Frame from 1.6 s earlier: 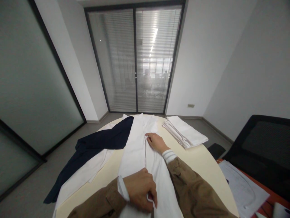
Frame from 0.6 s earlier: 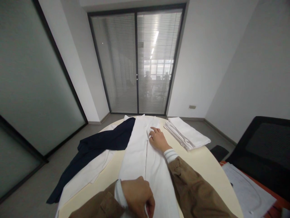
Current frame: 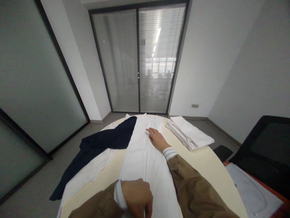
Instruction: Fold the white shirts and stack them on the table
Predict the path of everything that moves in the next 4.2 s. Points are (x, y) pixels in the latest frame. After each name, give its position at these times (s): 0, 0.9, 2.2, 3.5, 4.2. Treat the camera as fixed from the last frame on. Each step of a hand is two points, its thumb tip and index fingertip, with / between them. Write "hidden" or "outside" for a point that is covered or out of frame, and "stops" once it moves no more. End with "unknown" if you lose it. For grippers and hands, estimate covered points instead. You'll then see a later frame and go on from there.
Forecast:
white shirt: (147, 163) (147, 171) (151, 158) (151, 161) (148, 163)
left hand: outside (146, 201)/(150, 200) (146, 160)/(154, 153) (150, 159)/(151, 146) (135, 139)/(134, 137)
right hand: (151, 136)/(147, 131) (142, 163)/(146, 147) unknown

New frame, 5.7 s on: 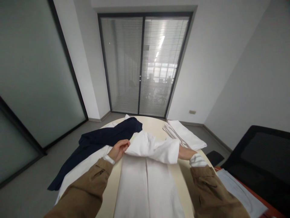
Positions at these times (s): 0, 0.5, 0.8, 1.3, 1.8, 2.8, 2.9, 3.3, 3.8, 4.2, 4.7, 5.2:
white shirt: (149, 170) (150, 170) (155, 171) (153, 176) (156, 178) (154, 178) (154, 177) (152, 176) (154, 176) (154, 178) (154, 176) (151, 175)
left hand: (128, 142)/(129, 147) (135, 151)/(131, 140) (139, 153)/(136, 137) (134, 147)/(128, 140) (138, 160)/(138, 157) (134, 137)/(133, 140) (134, 137)/(133, 139) (132, 136)/(132, 138) (135, 137)/(135, 139) (136, 138)/(135, 138) (138, 140)/(134, 132) (137, 141)/(136, 138)

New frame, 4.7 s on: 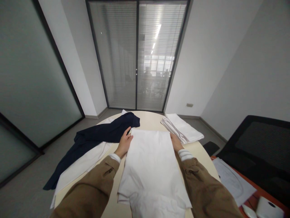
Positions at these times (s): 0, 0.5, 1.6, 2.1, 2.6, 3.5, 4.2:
white shirt: (152, 170) (149, 169) (151, 165) (150, 164) (153, 167) (151, 150) (150, 147)
left hand: (135, 135)/(130, 127) (134, 136)/(133, 133) (135, 138)/(132, 130) (135, 137)/(131, 130) (134, 140)/(130, 137) (135, 152)/(134, 138) (135, 153)/(137, 148)

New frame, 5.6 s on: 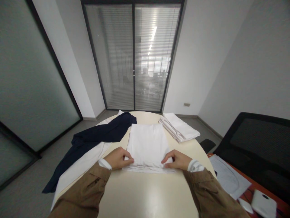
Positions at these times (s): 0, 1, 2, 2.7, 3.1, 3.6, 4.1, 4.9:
white shirt: (148, 147) (151, 152) (146, 162) (146, 161) (145, 161) (145, 159) (146, 153) (147, 150)
left hand: (133, 161)/(129, 164) (138, 177)/(140, 173) (144, 143)/(141, 134) (140, 140)/(133, 133) (133, 140)/(128, 135) (135, 140)/(134, 138) (133, 134)/(132, 132) (133, 144)/(133, 135)
right hand: (164, 167)/(163, 164) (156, 145)/(154, 139) (147, 144)/(148, 136) (152, 135)/(155, 130) (155, 136)/(159, 130) (157, 133)/(162, 129) (157, 140)/(153, 138) (161, 147)/(157, 139)

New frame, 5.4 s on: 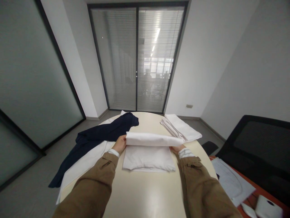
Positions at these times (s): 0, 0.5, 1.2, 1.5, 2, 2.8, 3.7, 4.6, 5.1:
white shirt: (150, 149) (150, 152) (153, 152) (148, 153) (145, 153) (147, 150) (149, 136) hidden hidden
left hand: (134, 142)/(133, 139) (130, 143)/(127, 140) (149, 154)/(149, 144) (147, 154)/(147, 146) (139, 145)/(135, 138) (139, 147)/(133, 144) (132, 136)/(130, 132) (137, 140)/(135, 136) (136, 140)/(135, 137)

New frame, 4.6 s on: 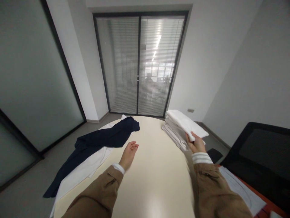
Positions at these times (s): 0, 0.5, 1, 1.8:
left hand: (138, 147)/(136, 143) (137, 147)/(136, 143) (138, 148)/(137, 144) (114, 145)/(106, 138)

